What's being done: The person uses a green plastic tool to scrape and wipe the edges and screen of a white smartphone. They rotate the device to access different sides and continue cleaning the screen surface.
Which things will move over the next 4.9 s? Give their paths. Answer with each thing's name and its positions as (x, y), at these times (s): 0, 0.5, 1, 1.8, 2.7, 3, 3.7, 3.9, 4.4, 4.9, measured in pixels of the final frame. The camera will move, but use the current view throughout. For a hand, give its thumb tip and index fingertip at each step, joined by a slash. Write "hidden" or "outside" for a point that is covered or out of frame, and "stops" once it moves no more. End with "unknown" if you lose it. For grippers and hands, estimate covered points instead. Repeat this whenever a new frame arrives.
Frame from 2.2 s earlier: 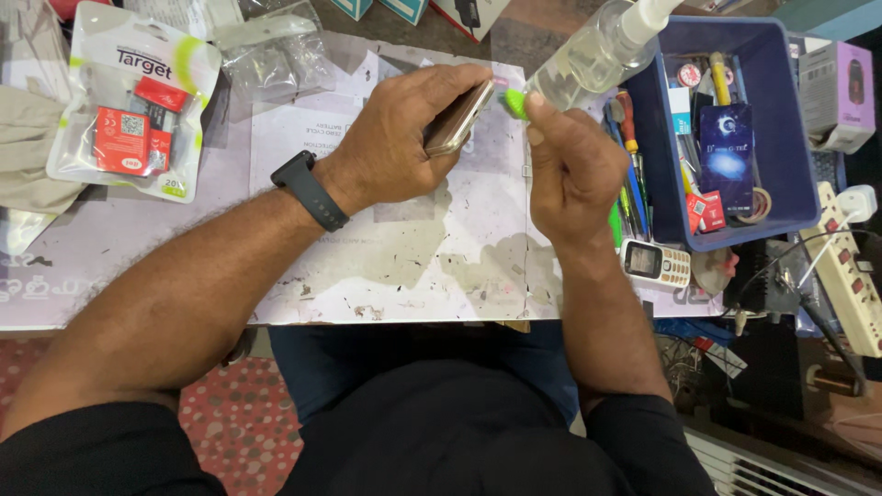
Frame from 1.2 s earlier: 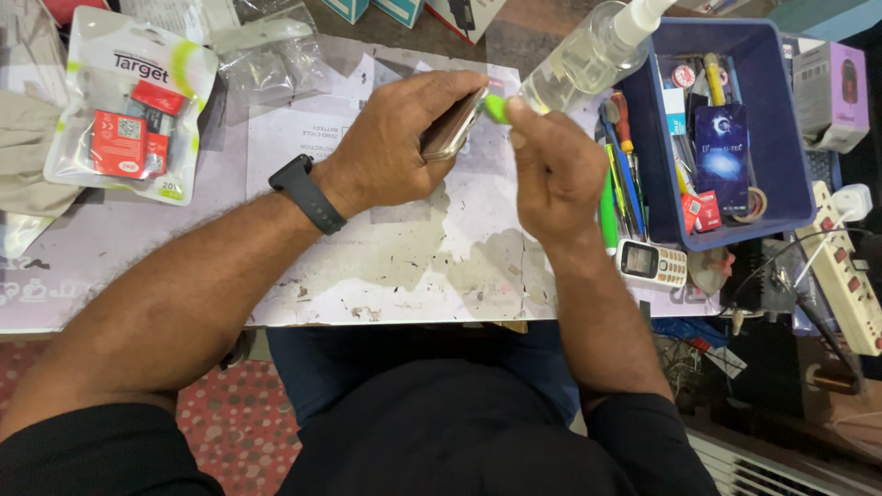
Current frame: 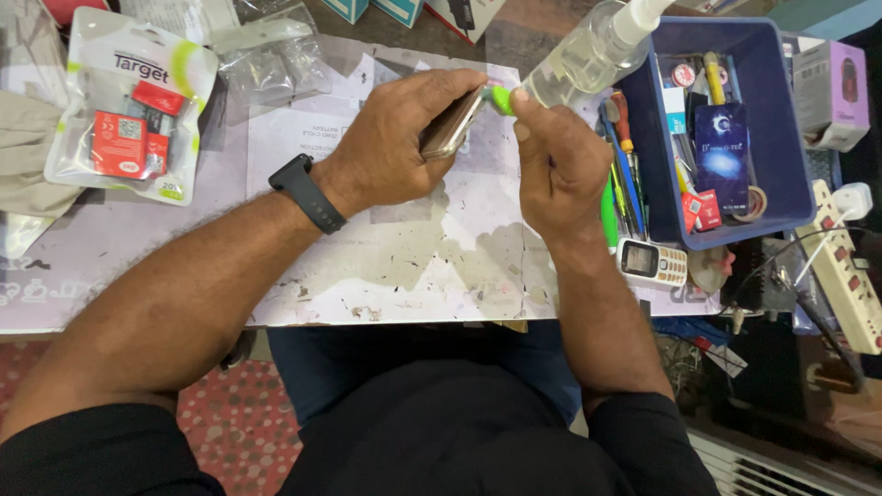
green plastic brush tool: (504, 102) (498, 110) (488, 122) (502, 105) (489, 119) (485, 122) (469, 142) (493, 111) (468, 148) (459, 160)
right hand: (517, 123)/(520, 96) (513, 127)/(515, 101) (503, 136)/(503, 112) (518, 123)/(520, 98) (505, 135)/(502, 110) (501, 142)/(497, 118) (493, 152)/(481, 131) (513, 128)/(510, 102) (495, 155)/(483, 136) (483, 167)/(475, 148)

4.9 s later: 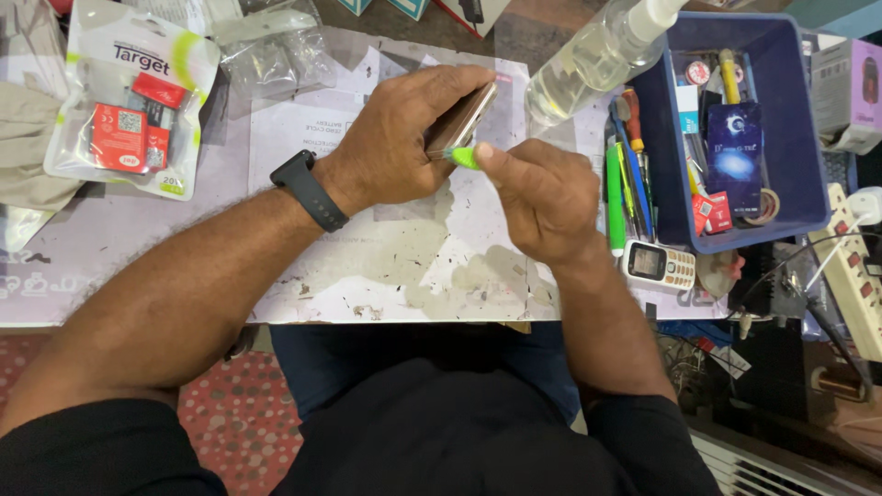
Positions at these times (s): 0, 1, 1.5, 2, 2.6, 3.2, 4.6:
green plastic brush tool: (466, 157) (495, 116) (496, 116) (501, 120) (493, 118) (499, 120) (504, 120)
left hand: (468, 142)/(490, 73) (459, 126)/(489, 72) (459, 124)/(486, 69) (459, 128)/(491, 68) stops
right hand: (490, 164)/(482, 145) (513, 133)/(513, 107) stops

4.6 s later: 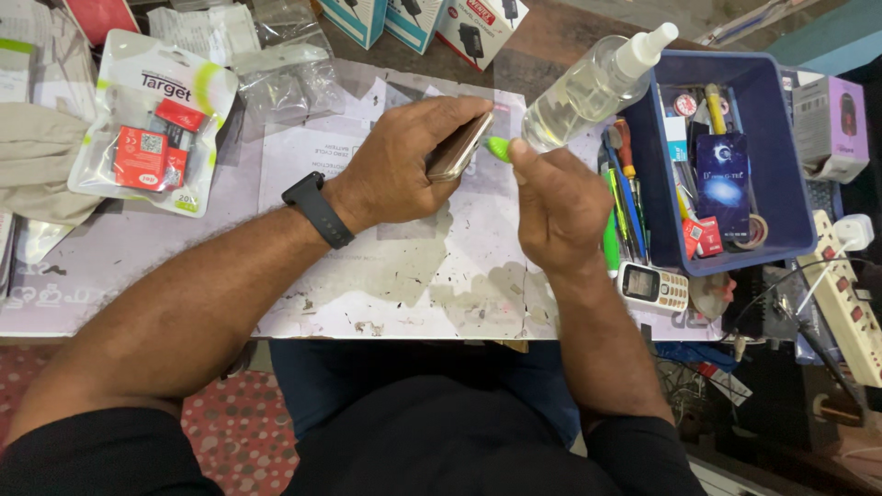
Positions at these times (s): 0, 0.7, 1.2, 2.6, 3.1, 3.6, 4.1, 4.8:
white smartphone: (458, 149) (457, 155) (458, 149) (439, 195) (433, 188) stops
green plastic brush tool: (502, 149) (502, 133) (495, 134) (447, 221) (466, 134) (398, 231) (432, 179) (425, 196)
left hand: (463, 161)/(488, 102) (459, 163)/(491, 107) (482, 171)/(492, 110) (470, 113)/(509, 153) (456, 97)/(478, 157) (458, 97)/(498, 144) (453, 105)/(489, 147) (454, 98)/(496, 146)
right hand: (514, 163)/(512, 142) (520, 151)/(519, 129) (513, 152)/(513, 125) (454, 216)/(423, 214) (489, 156)/(467, 133) (438, 214)/(415, 213) (454, 200)/(426, 195) (451, 193)/(427, 184)

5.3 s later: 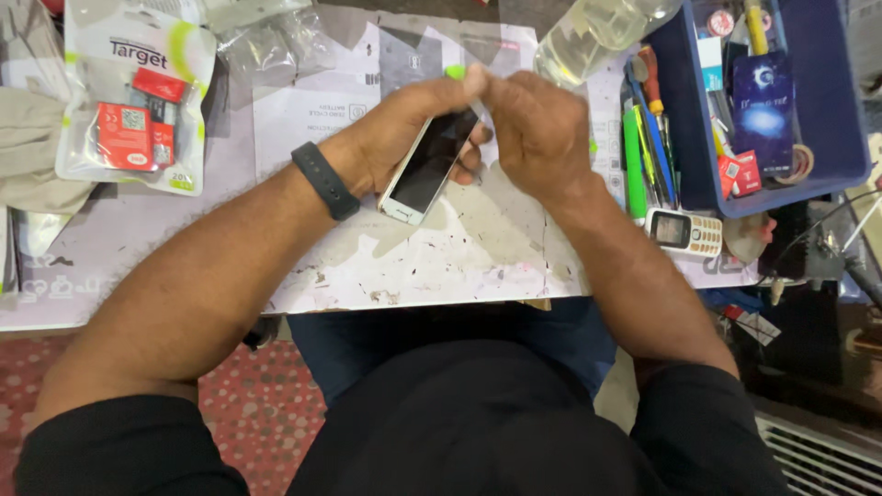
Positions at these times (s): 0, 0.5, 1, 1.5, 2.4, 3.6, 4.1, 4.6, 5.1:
white smartphone: (431, 154) (438, 143) (429, 147) (428, 148) (431, 147) (471, 152) (459, 131) (454, 110) (459, 114)
green plastic brush tool: (459, 73) (494, 83) (495, 97) (487, 123) (460, 177) (536, 143) (560, 94) (484, 105) (477, 99)
left hand: (473, 68)/(488, 108) (468, 89)/(472, 89) (474, 68)/(467, 86) (469, 76)/(460, 93) (481, 70)/(469, 92) (473, 88)/(495, 101) (469, 154)/(502, 63) (471, 137)/(479, 35) (481, 138)/(480, 33)
right hand: (501, 91)/(479, 67) (520, 102)/(509, 76) (519, 109)/(505, 87) (516, 134)/(498, 116) (493, 172)/(473, 162) (548, 131)/(537, 118) (563, 106)/(555, 77) (530, 117)/(496, 90) (522, 106)/(494, 82)

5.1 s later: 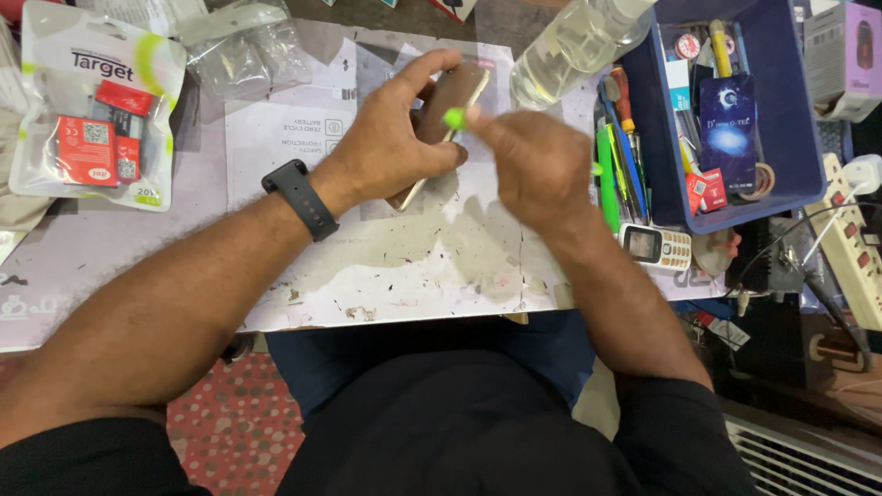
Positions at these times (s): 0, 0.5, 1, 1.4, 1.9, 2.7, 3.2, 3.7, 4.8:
white smartphone: (438, 131) (444, 134) (437, 135) (433, 137) (425, 145) (427, 149) (427, 149) (434, 148) (330, 82)
green plastic brush tool: (456, 118) (510, 85) (517, 82) (496, 101) (509, 108) (498, 101) (483, 111) (492, 101) (500, 132)
left hand: (460, 154)/(458, 52) (461, 164)/(463, 66) (446, 156)/(468, 77) (447, 89)/(459, 90) (447, 81)/(452, 114) (449, 89)/(451, 123) (446, 87)/(451, 124) (471, 157)/(469, 112) (340, 18)/(342, 41)
right hand: (500, 125)/(472, 103) (540, 102)/(527, 68) (538, 102)/(534, 68) (515, 118)/(506, 89) (526, 121)/(526, 93) (514, 117)/(512, 89) (507, 123)/(500, 97) (509, 118)/(506, 98) (507, 139)/(509, 115)

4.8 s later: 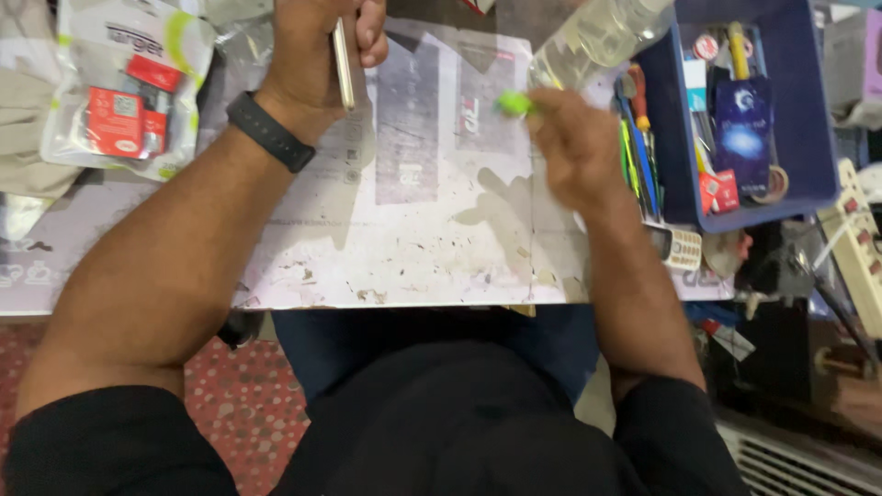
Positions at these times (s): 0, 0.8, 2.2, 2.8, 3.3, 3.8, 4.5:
white smartphone: (342, 48) (349, 70) (424, 128) stops
green plastic brush tool: (518, 103) (563, 131) (483, 86) (469, 84) (469, 83) (475, 87) (467, 83)
left hand: outside/(355, 4) outside/(369, 39) (455, 148)/(484, 57) (451, 139)/(469, 52) stops
right hand: (525, 112)/(528, 85) (554, 154)/(557, 125) (509, 106)/(492, 62) (507, 100)/(479, 67) (503, 101)/(481, 71) (506, 100)/(485, 72) (497, 100)/(479, 67)

